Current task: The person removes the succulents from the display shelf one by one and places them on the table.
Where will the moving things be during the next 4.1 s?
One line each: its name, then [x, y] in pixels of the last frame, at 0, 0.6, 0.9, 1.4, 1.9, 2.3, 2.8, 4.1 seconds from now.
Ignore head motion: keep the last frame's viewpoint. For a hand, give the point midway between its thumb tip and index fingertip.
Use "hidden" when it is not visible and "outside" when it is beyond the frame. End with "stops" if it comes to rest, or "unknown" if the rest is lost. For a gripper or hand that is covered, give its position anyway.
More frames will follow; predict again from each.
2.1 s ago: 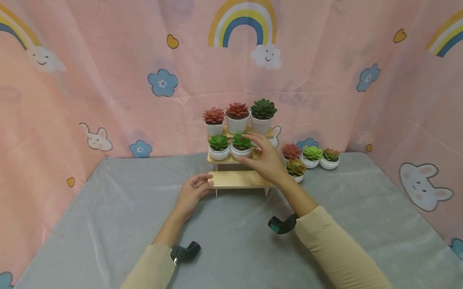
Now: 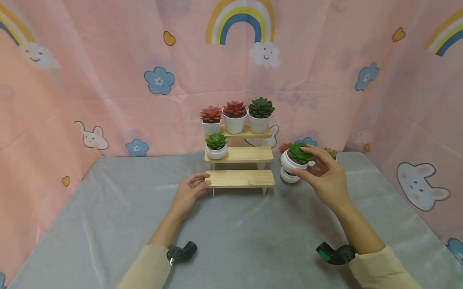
small green succulent in ribbed white pot: [295, 159] [311, 158] [315, 160] [319, 164] [318, 168] [316, 170] [314, 172] [315, 174]
right hand: [302, 159] [316, 158] [321, 159] [323, 163] [322, 167] [319, 170] [318, 173] [311, 158]

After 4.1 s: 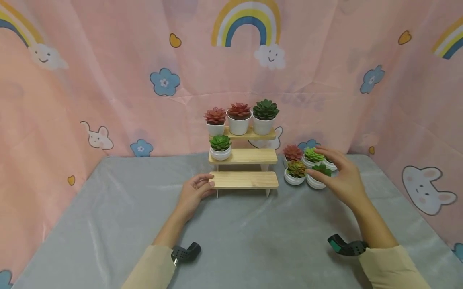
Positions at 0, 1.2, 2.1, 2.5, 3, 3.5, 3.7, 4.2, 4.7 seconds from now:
small darker green succulent in ribbed white pot: [221, 147] [221, 147] [220, 147] [219, 148] [223, 150] [259, 156] [275, 155] [314, 154] [335, 151]
right hand: [315, 160] [238, 141] [223, 146] [222, 148] [226, 153] [263, 158] [280, 156] [317, 156] [339, 153]

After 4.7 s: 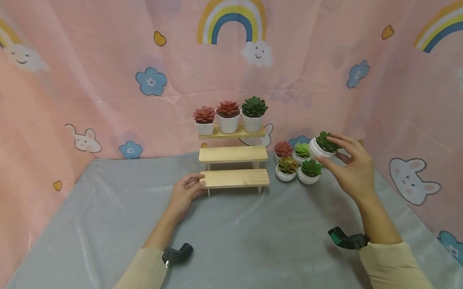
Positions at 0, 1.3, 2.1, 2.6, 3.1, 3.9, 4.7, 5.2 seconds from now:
small darker green succulent in ribbed white pot: [323, 147] [337, 168] [330, 171] [330, 172] [334, 171] stops
right hand: [327, 149] [338, 168] [331, 171] [333, 170] [336, 163] [293, 119] [256, 111] [259, 114]

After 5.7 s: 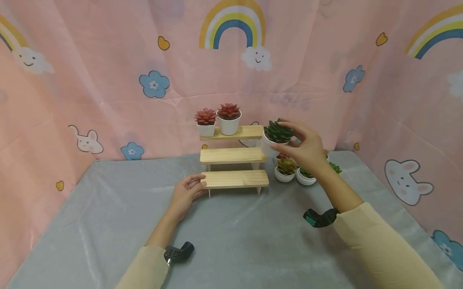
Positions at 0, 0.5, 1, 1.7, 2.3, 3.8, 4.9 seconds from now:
large dark green succulent in round white pot: [277, 136] [293, 164] [290, 179] [288, 182] [290, 182] stops
right hand: [281, 134] [299, 160] [296, 175] [292, 180] [293, 181] [268, 130] [232, 114]

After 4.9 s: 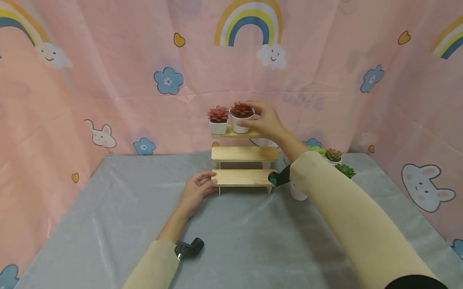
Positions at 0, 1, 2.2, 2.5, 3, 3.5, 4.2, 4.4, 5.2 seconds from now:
red succulent in round white pot: [242, 117] [288, 128] [347, 171] [341, 178] [332, 187] [331, 190] [332, 190] [332, 190] hidden
right hand: [245, 112] [295, 124] [356, 170] [349, 177] [339, 186] [337, 189] [316, 154] [289, 137] [227, 117]

